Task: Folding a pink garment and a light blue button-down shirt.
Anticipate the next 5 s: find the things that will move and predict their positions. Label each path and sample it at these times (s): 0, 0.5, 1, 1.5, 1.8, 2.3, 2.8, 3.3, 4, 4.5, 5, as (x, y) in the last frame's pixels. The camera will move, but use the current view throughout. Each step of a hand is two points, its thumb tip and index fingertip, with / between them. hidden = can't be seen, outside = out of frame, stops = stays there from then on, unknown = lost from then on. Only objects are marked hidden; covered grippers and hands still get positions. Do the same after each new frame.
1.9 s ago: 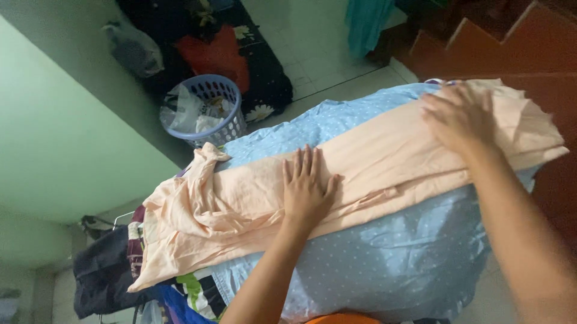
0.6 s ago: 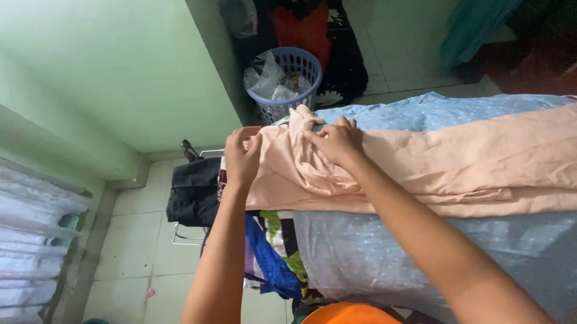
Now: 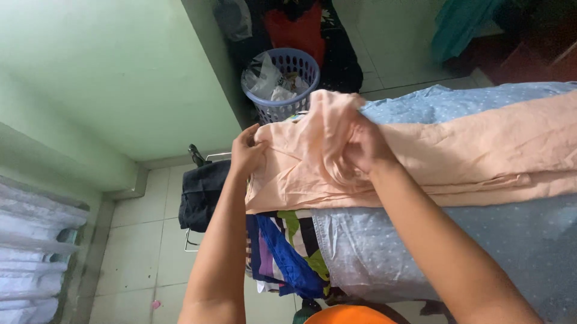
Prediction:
pink garment: (406, 162) (414, 162) (414, 161) (413, 166) (402, 166) (405, 166) (422, 168) (429, 166) (429, 156) (436, 154) (444, 147)
left hand: (266, 142)/(258, 124) (257, 144)/(259, 140) (267, 152)/(275, 143) (295, 161)/(295, 145) (295, 159)/(296, 142) (297, 158)/(298, 141) (289, 158)/(295, 154) (289, 146)/(292, 151) (289, 133)/(282, 138) (301, 139)/(292, 118) (320, 141)/(300, 126)
right hand: (347, 106)/(324, 102) (378, 183)/(345, 167) (339, 219)/(333, 216) (323, 170)/(329, 167) (391, 166)/(414, 140) (352, 205)/(342, 197) (508, 145)/(496, 138) (461, 172)/(463, 151) (486, 122)/(488, 109) (460, 110)/(488, 81) (376, 150)/(380, 122)

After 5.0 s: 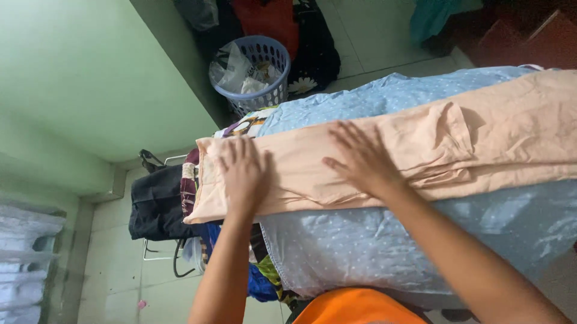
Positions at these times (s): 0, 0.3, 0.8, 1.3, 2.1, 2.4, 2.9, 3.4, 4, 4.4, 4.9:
pink garment: (392, 155) (381, 161) (392, 158) (399, 157) (401, 155) (410, 150) (384, 156) (384, 158) (406, 152) (409, 155) (430, 147)
left hand: (268, 153)/(249, 136) (243, 155)/(226, 142) (301, 144)/(292, 115) (351, 151)/(340, 124) (351, 150)/(339, 122) (352, 152)/(339, 123) (327, 159)/(298, 130) (276, 151)/(246, 136) (285, 149)/(261, 122) (360, 153)/(354, 125) (386, 145)/(376, 116)
right hand: (324, 161)/(329, 129) (390, 136)/(407, 106) (463, 113)/(465, 115) (428, 124)/(444, 132) (457, 126)/(474, 125) (346, 153)/(348, 125) (408, 129)/(437, 97) (294, 166)/(299, 134) (424, 127)/(460, 98) (387, 149)/(403, 120) (570, 111)/outside

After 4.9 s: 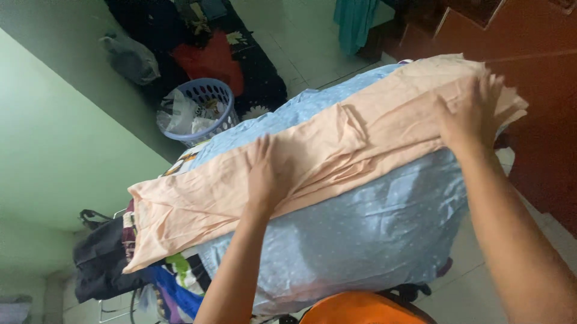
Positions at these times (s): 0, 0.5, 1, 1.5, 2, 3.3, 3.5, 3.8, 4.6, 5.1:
pink garment: (329, 153) (313, 155) (313, 155) (315, 153) (307, 156) (265, 180) (263, 181) (257, 185) (263, 179) (263, 177)
left hand: (292, 160)/(277, 136) (361, 122)/(350, 98) (363, 120)/(353, 96) (377, 124)/(364, 95) (364, 122)/(352, 94) (231, 135)/(270, 137) (259, 142)/(268, 136) (275, 142)/(268, 117) (263, 156)/(249, 128) (272, 152)/(251, 138)
right hand: (425, 99)/(468, 71) (370, 100)/(371, 83) (442, 73)/(445, 68) (436, 124)/(424, 144) (419, 121)/(413, 118) (318, 195)/(297, 157) (312, 190)/(303, 150) (328, 122)/(323, 113) (318, 130)/(331, 104) (314, 138)/(321, 114)

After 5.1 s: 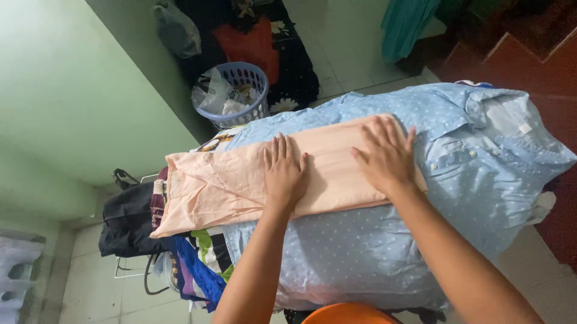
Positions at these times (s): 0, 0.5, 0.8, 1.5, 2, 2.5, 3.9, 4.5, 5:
pink garment: (290, 177) (293, 174) (293, 175) (288, 177) (288, 175) (286, 173) (229, 180) (236, 185) (241, 178)
left hand: (304, 155)/(285, 136) (329, 173)/(326, 138) (337, 183)/(328, 157) (310, 155)/(302, 135) (312, 151)/(297, 134) (272, 147)/(278, 134) (173, 178)/(167, 168) (220, 164)/(209, 148) (188, 166)/(176, 147)
right hand: (351, 149)/(361, 126) (364, 168)/(371, 142) (347, 185)/(351, 158) (319, 157)/(319, 141) (381, 137)/(400, 109) (371, 123)/(386, 122) (233, 197)/(231, 155) (225, 175)/(228, 150) (261, 154)/(285, 123)

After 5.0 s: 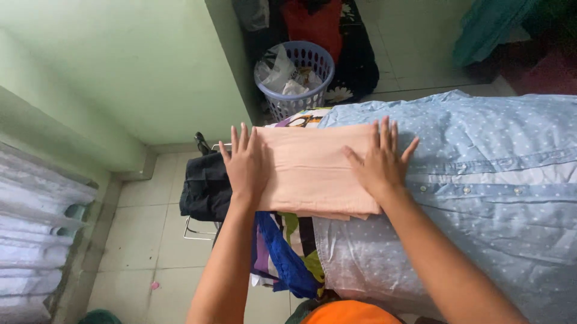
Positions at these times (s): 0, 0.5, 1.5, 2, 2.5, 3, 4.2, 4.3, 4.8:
pink garment: (314, 170) (310, 173) (311, 170) (381, 166) (401, 176) (390, 177) (384, 176) stops
left hand: (262, 148)/(252, 128) (292, 166)/(276, 145) (265, 190)/(282, 174) (276, 169)/(321, 141) (325, 152)/(309, 123) (368, 163)/(349, 141) (335, 172)/(326, 151) (325, 172)/(316, 158) (330, 172)/(315, 174)
right hand: (341, 149)/(371, 120) (318, 178)/(324, 148) (344, 151)/(330, 132) (470, 175)/(455, 178) (477, 150)/(459, 145) (390, 165)/(399, 137) (415, 167)/(431, 139) (423, 164)/(442, 139) (426, 167)/(454, 152)

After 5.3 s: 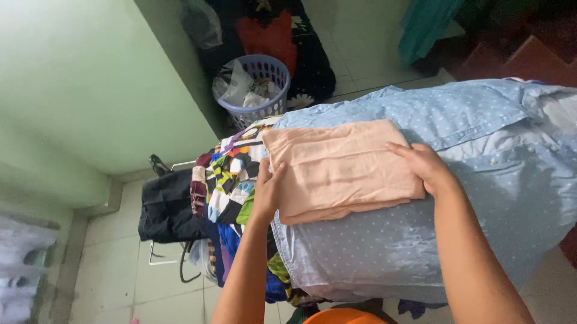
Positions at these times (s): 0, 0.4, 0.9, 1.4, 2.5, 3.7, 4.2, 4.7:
pink garment: (343, 170) (368, 174) (503, 210) outside outside outside (513, 18) outside
left hand: (284, 165)/(282, 161) (305, 155)/(304, 152) (432, 174)/(425, 169) outside outside (547, 40)/(534, 46) (483, 13)/(474, 19) outside/(439, 2)
right hand: (390, 144)/(391, 150) (428, 160)/(427, 160) outside outside outside outside outside/(534, 6) outside

